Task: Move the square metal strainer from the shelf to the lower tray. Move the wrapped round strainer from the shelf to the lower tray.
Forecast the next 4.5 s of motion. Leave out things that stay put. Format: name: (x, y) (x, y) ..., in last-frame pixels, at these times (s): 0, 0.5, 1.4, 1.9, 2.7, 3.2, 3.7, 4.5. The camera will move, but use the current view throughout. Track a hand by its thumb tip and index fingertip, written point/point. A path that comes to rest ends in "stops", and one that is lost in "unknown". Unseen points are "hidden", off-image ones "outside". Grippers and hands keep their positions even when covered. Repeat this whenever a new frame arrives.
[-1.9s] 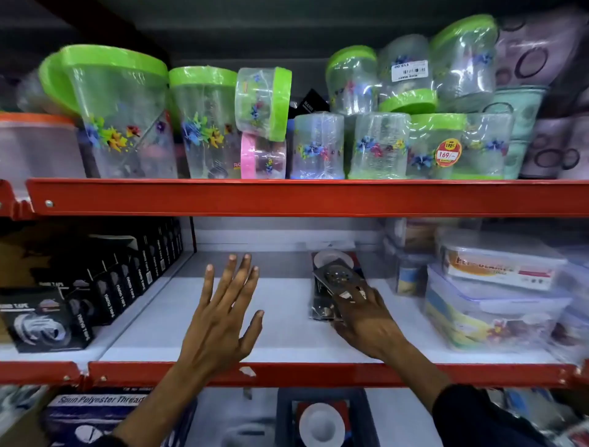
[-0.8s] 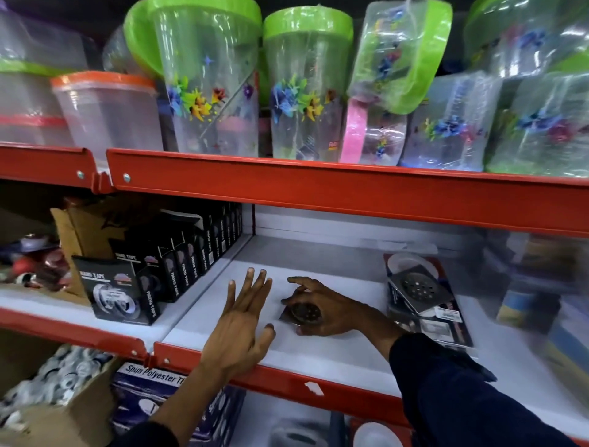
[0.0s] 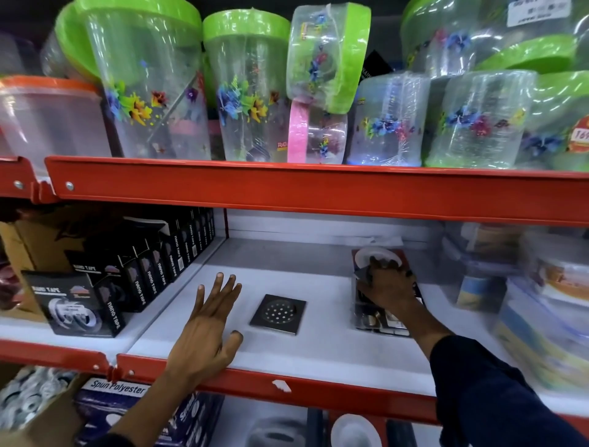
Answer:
square metal drain strainer: (379, 276) (277, 304) (278, 312) (278, 312) (278, 312) (274, 307) outside outside
wrapped pack of white round strainers: (384, 291) (384, 291) (384, 291) (398, 302) (400, 312) stops
left hand: (236, 330)/(239, 283) (236, 332)/(239, 283) (344, 315)/(335, 286) (381, 345)/(369, 334) (239, 324)/(232, 286) (228, 332)/(227, 291) (232, 332)/(226, 296) (227, 333)/(223, 296)
right hand: (359, 283)/(375, 264) (261, 323)/(270, 303) (386, 303)/(414, 282) (429, 349)/(424, 343) (287, 330)/(297, 286) (274, 332)/(284, 282) outside/(273, 419) outside

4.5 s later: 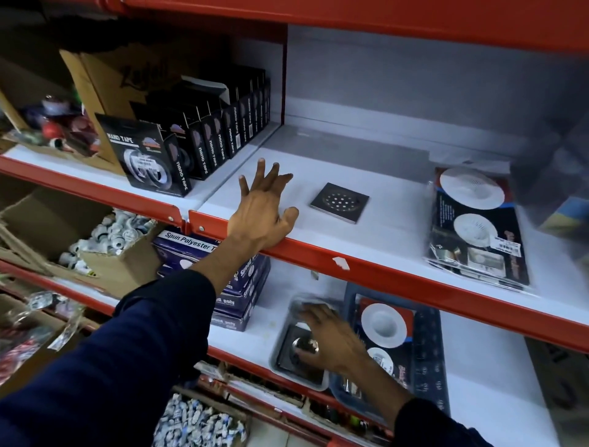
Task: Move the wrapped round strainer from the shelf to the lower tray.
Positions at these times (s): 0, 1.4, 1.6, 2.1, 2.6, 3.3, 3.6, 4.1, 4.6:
square metal drain strainer: (340, 201) (335, 274) (320, 327) (301, 350) (317, 352) stops
square metal drain strainer: (305, 349) (315, 367) (315, 367) hidden hidden hidden hidden hidden hidden
wrapped pack of white round strainers: (476, 222) (476, 222) (476, 222) (476, 222) (476, 222) (468, 221) (490, 218) (473, 295) (408, 393)
left hand: (291, 208)/(287, 175) (294, 209)/(289, 175) (290, 211)/(289, 177) (289, 210)/(289, 177) (296, 211)/(293, 177) (443, 226)/(434, 208) (446, 226)/(452, 216) (420, 340)/(421, 308) (366, 420)/(374, 411)
right hand: (296, 349)/(296, 307) (324, 310)/(332, 237) (313, 364)/(309, 302) (296, 369)/(300, 319) (343, 250)/(358, 208) (494, 227)/(517, 221) (559, 241)/(543, 220) (507, 363)/(546, 328) outside/(427, 410)

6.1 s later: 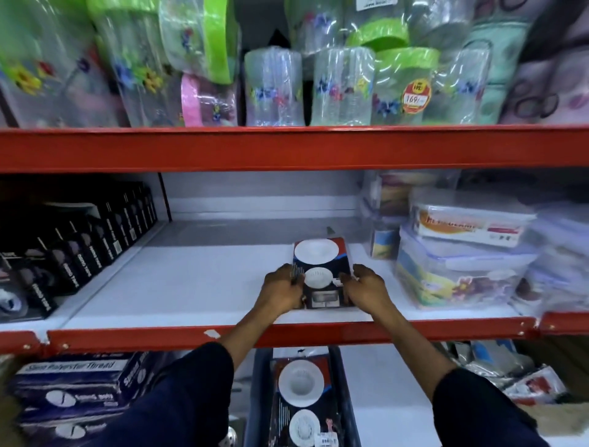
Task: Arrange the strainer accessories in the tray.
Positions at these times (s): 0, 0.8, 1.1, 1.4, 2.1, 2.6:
square metal drain strainer: (232, 436) (232, 436) (232, 436) (232, 436) (232, 436) (218, 442)
wrapped pack of white round strainers: (319, 272) (313, 382) outside (305, 408) (299, 405) (293, 404)
left hand: (304, 275)/(296, 273) (263, 413)/(268, 407) outside (274, 426)/(274, 410) (262, 421)/(265, 411) outside
right hand: (344, 275)/(348, 273) (362, 422)/(343, 407) outside (337, 431)/(338, 414) (333, 428)/(330, 401) outside/(290, 420)

